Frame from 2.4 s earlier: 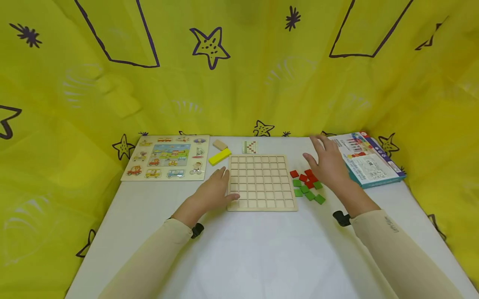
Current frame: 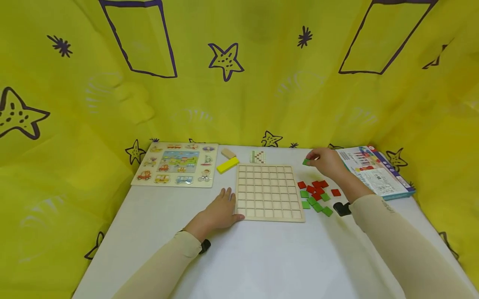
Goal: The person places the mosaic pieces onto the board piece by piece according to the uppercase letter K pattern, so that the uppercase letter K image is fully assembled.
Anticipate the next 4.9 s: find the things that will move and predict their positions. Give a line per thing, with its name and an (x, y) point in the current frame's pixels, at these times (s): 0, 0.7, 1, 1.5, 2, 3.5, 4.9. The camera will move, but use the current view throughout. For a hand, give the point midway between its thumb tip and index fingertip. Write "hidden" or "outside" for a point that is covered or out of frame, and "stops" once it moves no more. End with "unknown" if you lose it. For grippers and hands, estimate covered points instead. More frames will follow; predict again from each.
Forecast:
green square mosaic tile: (306, 162) (260, 160) (251, 164) (250, 168) stops
right hand: (310, 162) (264, 161) (255, 163) (253, 166) (253, 167) (328, 186) (330, 189)

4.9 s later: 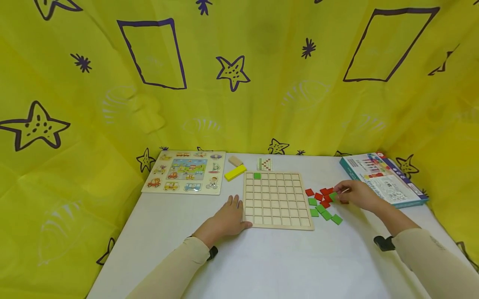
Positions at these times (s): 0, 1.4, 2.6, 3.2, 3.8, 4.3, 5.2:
green square mosaic tile: (334, 196) (273, 177) (257, 182) stops
right hand: (338, 196) (277, 176) (259, 180) (260, 181) (259, 178) (275, 174) (322, 195)

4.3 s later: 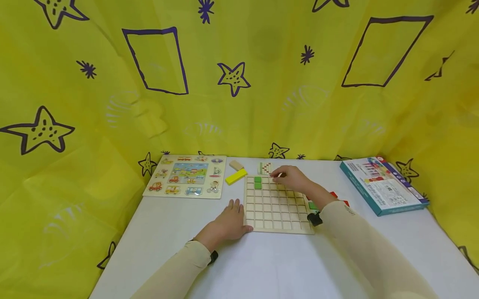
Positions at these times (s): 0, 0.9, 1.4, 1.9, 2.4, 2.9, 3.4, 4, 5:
green square mosaic tile: hidden (337, 224) (337, 224) (337, 223) (338, 222) (335, 209) (309, 186) (274, 183) (257, 192)
right hand: (276, 178) (323, 198) (338, 214) (340, 224) (341, 224) (340, 208) (314, 186) (280, 183) (263, 192)

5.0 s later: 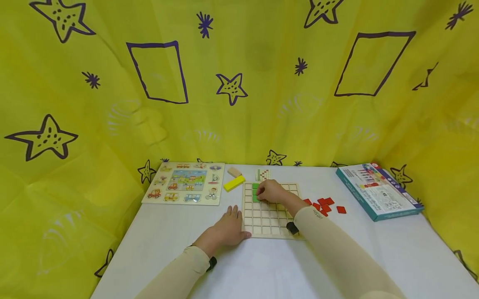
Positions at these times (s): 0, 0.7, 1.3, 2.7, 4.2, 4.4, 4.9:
green square mosaic tile: (310, 211) (310, 211) (310, 211) (310, 211) (267, 200) (260, 203) (256, 205)
right hand: (261, 199) (265, 194) (300, 193) (314, 212) (271, 201) (264, 202) (259, 206)

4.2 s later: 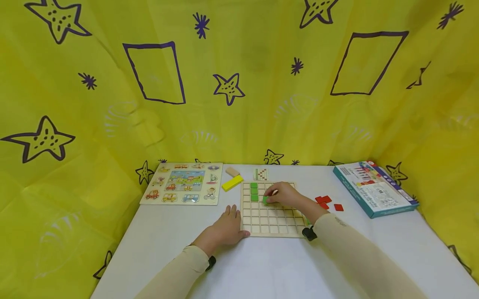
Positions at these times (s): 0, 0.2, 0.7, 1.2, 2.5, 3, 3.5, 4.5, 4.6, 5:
green square mosaic tile: (266, 199) (258, 202) (254, 204) stops
green square mosaic tile: (322, 223) (322, 223) (322, 223) (322, 223) (322, 223) (322, 223) (322, 222) (318, 221) (317, 218) (307, 202)
right hand: (269, 199) (262, 201) (257, 205) (258, 205) (287, 201) (312, 206) (326, 222) (322, 222) (321, 218) (310, 203)

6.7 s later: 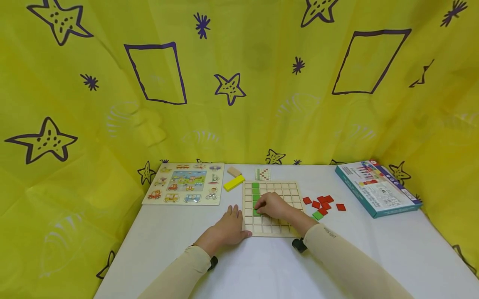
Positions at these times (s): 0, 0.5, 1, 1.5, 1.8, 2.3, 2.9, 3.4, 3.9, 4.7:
green square mosaic tile: (317, 215) (317, 215) (317, 215) (317, 215) (317, 215) (318, 215) (316, 211) (292, 205) (264, 212) (256, 219)
right hand: (259, 212) (260, 209) (288, 203) (314, 209) (319, 215) (320, 217) (321, 211) (295, 204) (269, 212) (260, 219)

